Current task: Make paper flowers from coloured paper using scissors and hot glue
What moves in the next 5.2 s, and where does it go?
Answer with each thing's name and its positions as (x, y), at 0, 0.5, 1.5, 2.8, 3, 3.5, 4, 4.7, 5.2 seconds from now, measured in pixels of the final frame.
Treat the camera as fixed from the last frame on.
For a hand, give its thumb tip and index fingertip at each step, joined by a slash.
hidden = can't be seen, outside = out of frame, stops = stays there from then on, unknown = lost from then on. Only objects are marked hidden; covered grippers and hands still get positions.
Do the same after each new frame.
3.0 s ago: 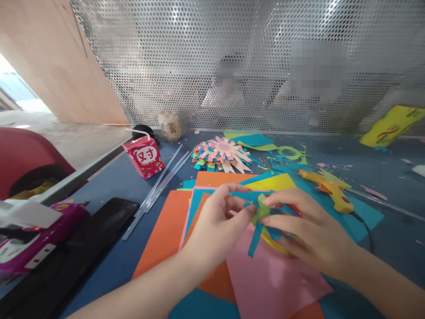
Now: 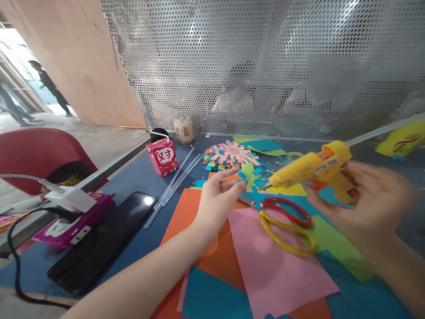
green and blue paper flower: (250, 176) (250, 178) (248, 176) (246, 177) (243, 175) (246, 177) (256, 186) (267, 195) (271, 191)
yellow hot glue gun: (315, 168) (315, 169) (314, 172) (306, 175) (310, 175) (334, 174) (344, 191) stops
left hand: (246, 181)/(239, 170) (246, 181)/(240, 172) (245, 180)/(238, 176) (241, 179)/(234, 176) (239, 177)/(231, 175) (241, 179)/(234, 176) (250, 187)/(243, 184) (261, 198)/(254, 192) (262, 197)/(255, 191)

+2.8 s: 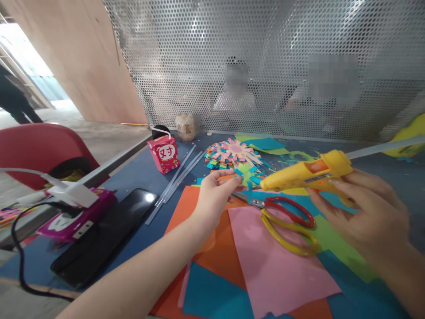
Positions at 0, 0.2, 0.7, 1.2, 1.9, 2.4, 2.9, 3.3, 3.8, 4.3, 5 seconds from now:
green and blue paper flower: (248, 175) (245, 173) (249, 175) (259, 184) (270, 193) (274, 189) (279, 192) (278, 192) (277, 193) (281, 206) (278, 198)
yellow hot glue gun: (312, 174) (317, 173) (339, 173) (351, 190) stops
left hand: (243, 177)/(236, 174) (241, 175)/(234, 173) (243, 177)/(236, 174) (253, 185)/(246, 183) (263, 196)/(256, 190) (265, 195)/(258, 189) (268, 199)/(262, 191) (267, 200)/(262, 192) (267, 197)/(260, 190) (267, 204)/(263, 199) (267, 187)/(259, 174)
right hand: (313, 189)/(327, 179) (314, 187)/(330, 178) (329, 177)/(360, 167) (297, 182)/(309, 167) (281, 214)/(279, 216) (279, 205)/(303, 186) (273, 201)/(286, 181) (276, 202)/(285, 181) (295, 200)/(299, 181) (282, 204)/(280, 202) (279, 204)/(277, 201)

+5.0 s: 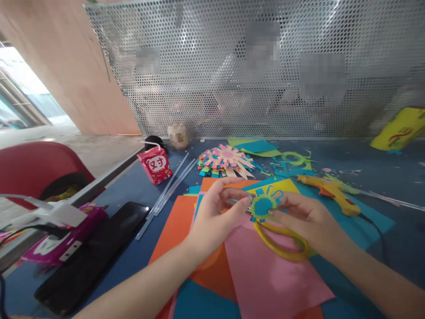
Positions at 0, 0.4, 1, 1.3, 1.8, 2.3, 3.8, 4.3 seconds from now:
green and blue paper flower: (263, 206) (263, 205) (276, 225) (274, 223) (276, 222) (279, 220) (277, 225) (275, 225)
left hand: (250, 196)/(244, 182) (248, 193)/(243, 182) (252, 204)/(254, 193) (252, 202)/(257, 194) (242, 197)/(249, 191) (254, 205)/(257, 189) (263, 216)/(255, 191) (263, 217)/(255, 193)

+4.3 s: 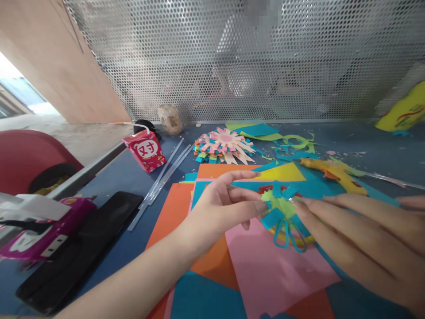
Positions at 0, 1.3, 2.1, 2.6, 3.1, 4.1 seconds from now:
green and blue paper flower: (281, 213) hidden (269, 193) (267, 188) (271, 213) (269, 215)
left hand: (269, 204)/(259, 177) (251, 180)/(254, 179) (254, 183)/(242, 169) (248, 175)/(241, 171) (256, 201)/(254, 182) (258, 206)/(255, 185)

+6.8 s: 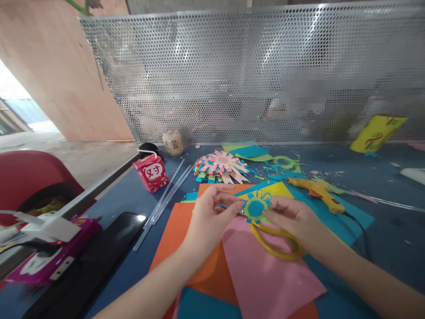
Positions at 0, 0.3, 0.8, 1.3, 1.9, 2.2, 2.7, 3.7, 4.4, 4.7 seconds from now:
green and blue paper flower: (256, 207) (255, 208) (255, 208) (255, 209) (279, 175) (279, 174) (277, 175) (286, 167) (283, 171) (281, 169)
scissors with red and yellow handles: (267, 230) (267, 230) (267, 230) (267, 230) (267, 230) (273, 223) (262, 227) (263, 232) stops
pink paper sheet: (269, 270) (269, 270) (269, 270) (269, 270) (269, 270) (277, 276) (246, 267) stops
orange paper sheet: (214, 277) (214, 277) (214, 277) (214, 277) (214, 277) (226, 286) (293, 277) (300, 278) stops
left hand: (244, 200)/(234, 190) (242, 200)/(233, 191) (243, 200)/(234, 191) (245, 202)/(236, 193) (233, 197)/(232, 195) (273, 264)/(277, 232) (272, 273)/(273, 251) (273, 188)/(262, 168) (170, 122)/(178, 113) (213, 136)/(207, 131)
right hand: (261, 212)/(264, 215) (261, 212)/(265, 215) (261, 213)/(264, 215) (261, 213)/(262, 215) (285, 181)/(288, 185) (285, 178)/(288, 185) (282, 176)/(287, 185) (289, 168)/(286, 169) (287, 173)/(284, 174) (285, 172)/(282, 174)

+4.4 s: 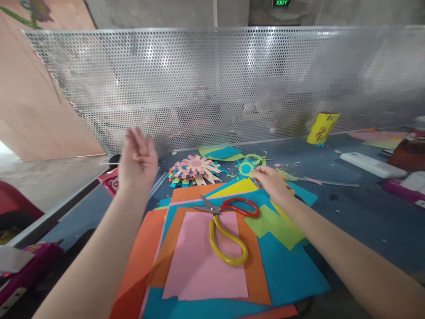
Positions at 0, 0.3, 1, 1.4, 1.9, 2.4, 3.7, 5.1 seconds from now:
green and blue paper flower: (246, 168) (242, 167) (226, 189) (226, 188) (222, 203) (223, 203) (222, 205) (255, 157)
left hand: (127, 136)/(132, 127) (164, 145)/(162, 141) (219, 196)/(209, 174) (213, 192)/(205, 177) (216, 202)/(217, 180) (217, 201)/(220, 180) (211, 202)/(224, 188) unknown
right hand: (248, 170)/(248, 171) (245, 169)/(244, 171) (232, 191)/(237, 191) (231, 189)/(238, 192) (226, 200)/(233, 205) (224, 200)/(231, 205) (220, 206)/(224, 209) (260, 161)/(258, 163)

